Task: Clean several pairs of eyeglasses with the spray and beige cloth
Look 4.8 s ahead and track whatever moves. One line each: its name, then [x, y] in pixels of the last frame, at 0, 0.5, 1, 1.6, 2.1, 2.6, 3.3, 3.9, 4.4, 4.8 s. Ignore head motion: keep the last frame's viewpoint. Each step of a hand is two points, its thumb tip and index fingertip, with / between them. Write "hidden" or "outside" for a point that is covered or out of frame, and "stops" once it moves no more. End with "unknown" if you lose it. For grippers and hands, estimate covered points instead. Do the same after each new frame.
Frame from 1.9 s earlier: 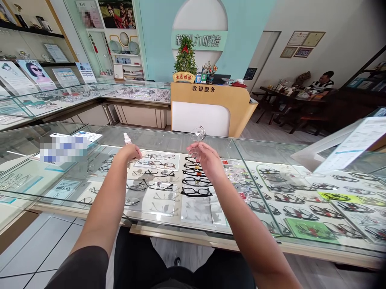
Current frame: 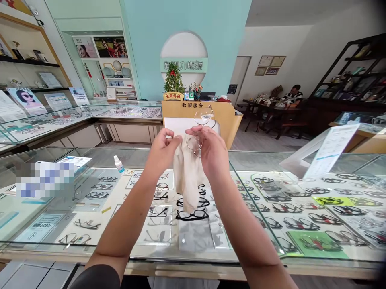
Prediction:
beige cleaning cloth: [188, 170] [184, 161] [186, 165] [189, 163] [186, 164] [186, 160] [186, 165] [183, 162] [186, 168] [178, 173]
thin metal-frame round eyeglasses: [200, 132] [195, 132] [195, 131] [193, 132] [191, 131] [192, 132] [195, 132] [190, 133] stops
left hand: [182, 135]/[175, 139] [185, 133]/[175, 140] [194, 138]/[184, 137] [199, 145]/[191, 149] [202, 152]/[196, 148] [199, 140]/[194, 146] [199, 144]/[197, 149] [197, 136]/[192, 145] [202, 150]/[197, 142] [191, 133]/[189, 150]
right hand: [201, 125]/[193, 130] [194, 128]/[189, 136] [194, 130]/[188, 136] [194, 133]/[189, 136] [193, 132]/[186, 137] [192, 132]/[181, 136] [196, 131]/[187, 132] [191, 132]/[177, 134] [195, 130]/[185, 132] [192, 132]/[180, 133]

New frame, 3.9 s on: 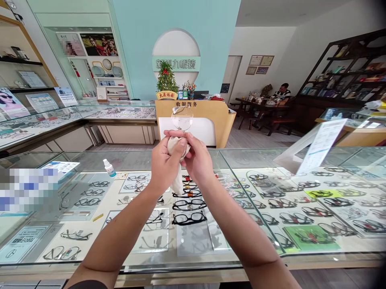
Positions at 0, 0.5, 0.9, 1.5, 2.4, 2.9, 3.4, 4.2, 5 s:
beige cleaning cloth: [177, 165] [180, 171] [171, 177] [164, 166] [168, 162] [169, 164] [164, 164] [173, 167] [151, 139]
thin metal-frame round eyeglasses: [183, 133] [185, 131] [183, 132] [169, 142] [171, 141] [172, 141] [171, 141] [171, 144] [189, 141]
left hand: [190, 136]/[186, 146] [196, 151]/[191, 142] [183, 133]/[182, 151] [164, 124]/[170, 140] [180, 138]/[174, 140] [176, 138]/[173, 139] [167, 127]/[169, 140] [176, 131]/[172, 137] [181, 145]/[164, 135]
right hand: [184, 132]/[168, 134] [187, 130]/[177, 132] [184, 132]/[172, 134] [171, 144]/[168, 154] [173, 144]/[172, 158] [174, 143]/[173, 158] [171, 144]/[171, 159] [169, 148]/[167, 163] [193, 138]/[192, 156]

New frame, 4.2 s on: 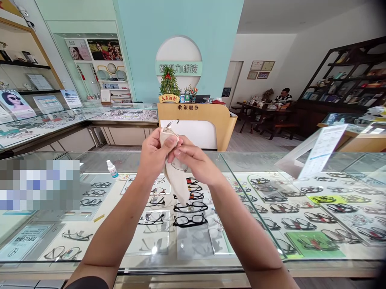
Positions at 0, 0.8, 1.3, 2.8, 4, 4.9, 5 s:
beige cleaning cloth: [176, 169] [156, 141] [155, 156] [145, 148] [145, 152] [152, 148] [152, 148]
thin metal-frame round eyeglasses: [175, 146] [192, 144] [193, 148] [182, 124] [182, 126] [185, 127] [185, 126]
left hand: [180, 134]/[175, 140] [184, 147]/[167, 138] [189, 154]/[183, 132] [172, 136]/[149, 120] [170, 137]/[148, 119] [173, 135]/[156, 122] [174, 135]/[156, 123]
right hand: [173, 150]/[170, 165] [196, 140]/[194, 158] [199, 147]/[199, 163] [197, 138]/[212, 113] [190, 139]/[203, 119] [196, 138]/[218, 107] [197, 137]/[218, 108]

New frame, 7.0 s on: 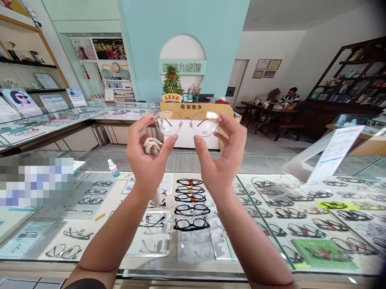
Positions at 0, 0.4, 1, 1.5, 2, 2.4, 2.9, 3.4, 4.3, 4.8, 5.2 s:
beige cleaning cloth: [153, 148] [153, 147] [152, 150] [151, 149] [153, 150] [155, 149] [157, 148] [162, 165] [155, 167] [159, 170] [162, 176]
thin metal-frame round eyeglasses: [186, 124] [184, 126] [184, 126] [184, 129] [186, 129] [187, 131] [187, 130] [187, 131] [186, 144] [186, 146] [186, 136]
left hand: [178, 137]/[154, 117] [179, 136]/[153, 117] [179, 140]/[148, 120] [177, 137]/[148, 118] [180, 140]/[152, 120] [183, 141]/[154, 119] [184, 142]/[157, 119] [184, 141]/[156, 123] [179, 147]/[166, 118] [182, 147]/[170, 122] [194, 147]/[186, 146]
right hand: [197, 139]/[218, 112] [192, 142]/[216, 116] [212, 134]/[211, 118] [222, 133]/[215, 120] [224, 129]/[216, 126] [223, 127]/[216, 127] [223, 128]/[218, 122] [219, 125]/[214, 124] [197, 139]/[193, 145] [188, 143]/[187, 150] [190, 141]/[184, 144]

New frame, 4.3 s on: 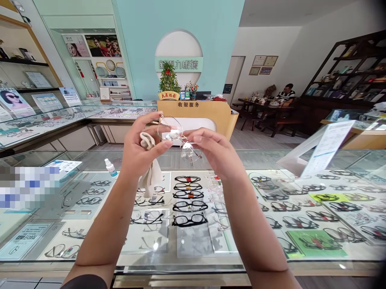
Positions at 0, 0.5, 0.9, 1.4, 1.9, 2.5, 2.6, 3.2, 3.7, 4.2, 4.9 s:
beige cleaning cloth: [151, 165] [155, 168] [158, 174] [157, 185] [110, 190] [105, 199] [116, 192] [122, 184] [112, 194] [94, 202] [94, 202]
thin metal-frame round eyeglasses: [180, 140] [180, 142] [180, 132] [174, 131] [145, 152] [143, 172] [148, 170] [153, 172] stops
left hand: [174, 144]/[160, 116] [177, 144]/[165, 119] [189, 143]/[181, 143] [184, 140]/[178, 143] [139, 150]/[138, 152] [135, 172]/[137, 173] [141, 171]/[142, 172] [151, 172]/[151, 173] [114, 178]/[119, 174] [81, 207]/[74, 197] outside
right hand: [191, 135]/[188, 142] [183, 140]/[182, 147] [185, 138]/[179, 141] [178, 142]/[174, 144] [190, 141]/[219, 166] [188, 147]/[225, 171] [188, 147]/[226, 172] [191, 146]/[221, 172] [197, 151]/[223, 177] [219, 210]/[263, 234] outside/[284, 271]

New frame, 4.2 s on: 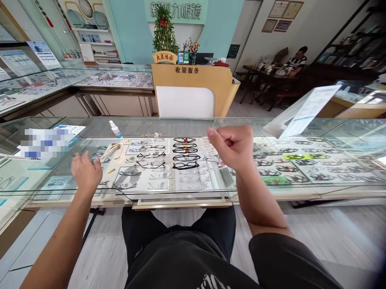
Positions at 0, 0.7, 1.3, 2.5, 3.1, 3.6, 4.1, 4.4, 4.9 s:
clear pink eyeglasses: [213, 163] [213, 163] [213, 163] [217, 161] [221, 162] [227, 210] [225, 214] [221, 202] [213, 182]
wood-fronted display drawer: [182, 205] [182, 205] [181, 208] [193, 220] stops
left hand: [100, 157]/[91, 152] [162, 210]/[164, 207] [159, 203]/[162, 198] [219, 166]/[217, 164] [221, 163]/[218, 167] [233, 213]/[223, 213] [232, 211]/[224, 216] [228, 199]/[221, 203] [215, 185]/[213, 188]
right hand: [208, 131]/[234, 148] [246, 201]/[248, 192] [251, 196]/[249, 193] [266, 170]/[264, 167] stops

